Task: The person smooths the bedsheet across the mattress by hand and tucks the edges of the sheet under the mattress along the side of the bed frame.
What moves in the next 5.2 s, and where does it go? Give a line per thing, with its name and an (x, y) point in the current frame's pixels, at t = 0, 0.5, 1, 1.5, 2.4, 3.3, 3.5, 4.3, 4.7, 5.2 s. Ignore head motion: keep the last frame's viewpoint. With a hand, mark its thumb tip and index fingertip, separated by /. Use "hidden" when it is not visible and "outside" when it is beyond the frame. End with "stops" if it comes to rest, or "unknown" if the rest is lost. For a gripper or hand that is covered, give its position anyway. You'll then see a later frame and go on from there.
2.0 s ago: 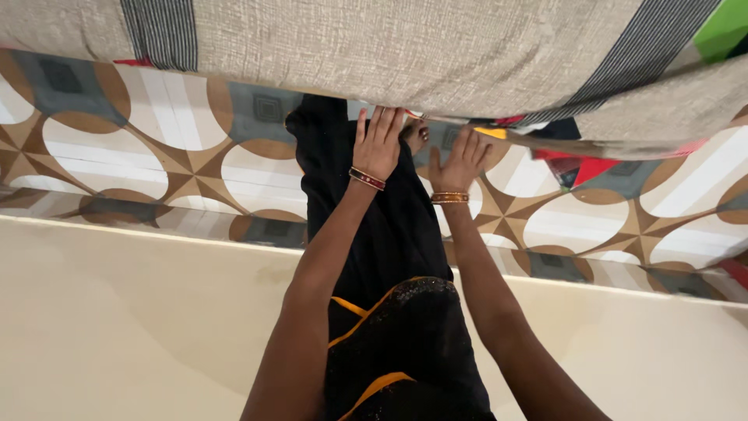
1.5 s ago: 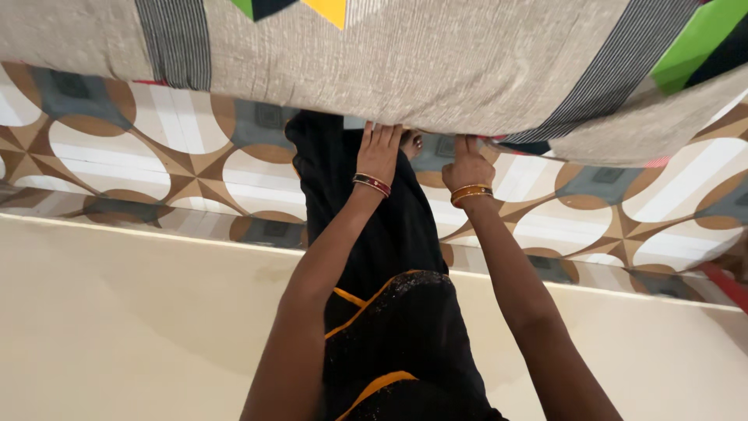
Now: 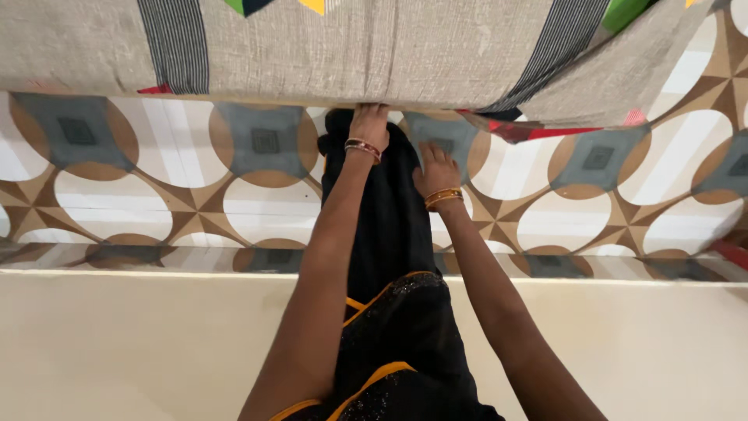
beige bedsheet with colorful geometric pattern: (374, 53) (367, 52) (367, 41) (368, 33) (357, 32) (367, 38) (375, 43) (472, 31) (500, 7) (563, 0)
left hand: (383, 125)/(388, 100) (377, 128)/(382, 102) (384, 106)/(384, 95) (385, 111)/(385, 104) (308, 147)/(303, 125) (280, 44)/(256, 6) (396, 68)/(394, 29) (560, 116)/(553, 85) (552, 101)/(561, 77) (580, 105)/(576, 82)
right hand: (418, 169)/(422, 141) (391, 144)/(390, 103) (390, 118)/(393, 102) (392, 116)/(399, 109) (358, 133)/(366, 112) (519, 38)/(556, 14) (519, 42)/(555, 16) (567, 121)/(571, 82) (575, 110)/(580, 72) (580, 96)/(591, 69)

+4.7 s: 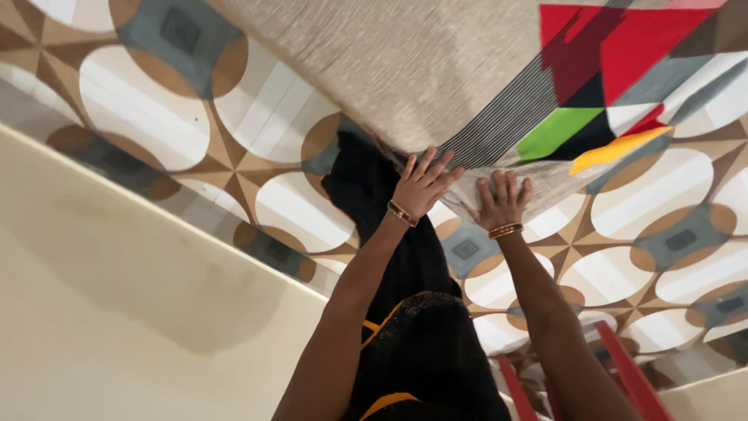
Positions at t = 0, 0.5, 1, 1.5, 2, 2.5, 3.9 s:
beige bedsheet with colorful geometric pattern: (456, 76) (498, 106) (519, 125) (523, 137) (510, 125) (499, 122) (523, 40)
left hand: (447, 181)/(462, 166) (464, 198)/(471, 178) (494, 205)/(494, 198) (491, 213)/(491, 208) (487, 229)/(482, 217) (496, 209)/(490, 205) (504, 179)/(488, 142)
right hand: (461, 200)/(480, 173) (469, 192)/(486, 176) (512, 210)/(512, 205) (507, 216)/(507, 210) (514, 215)/(510, 207) (543, 162)/(532, 162) (549, 174)/(555, 169)

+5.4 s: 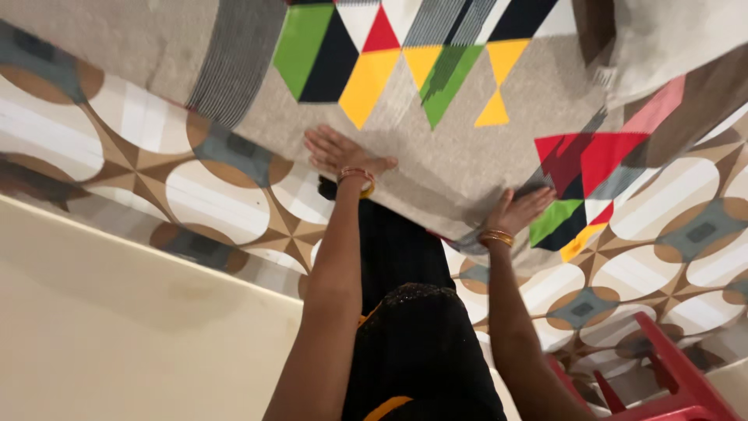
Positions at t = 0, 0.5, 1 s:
beige bedsheet with colorful geometric pattern: (409, 99) (372, 82) (340, 86)
left hand: (395, 160)/(319, 126) (388, 162)/(316, 139) (319, 176)/(298, 146)
right hand: (508, 180)/(547, 179) (404, 47)/(446, 12) (402, 93)/(441, 84)

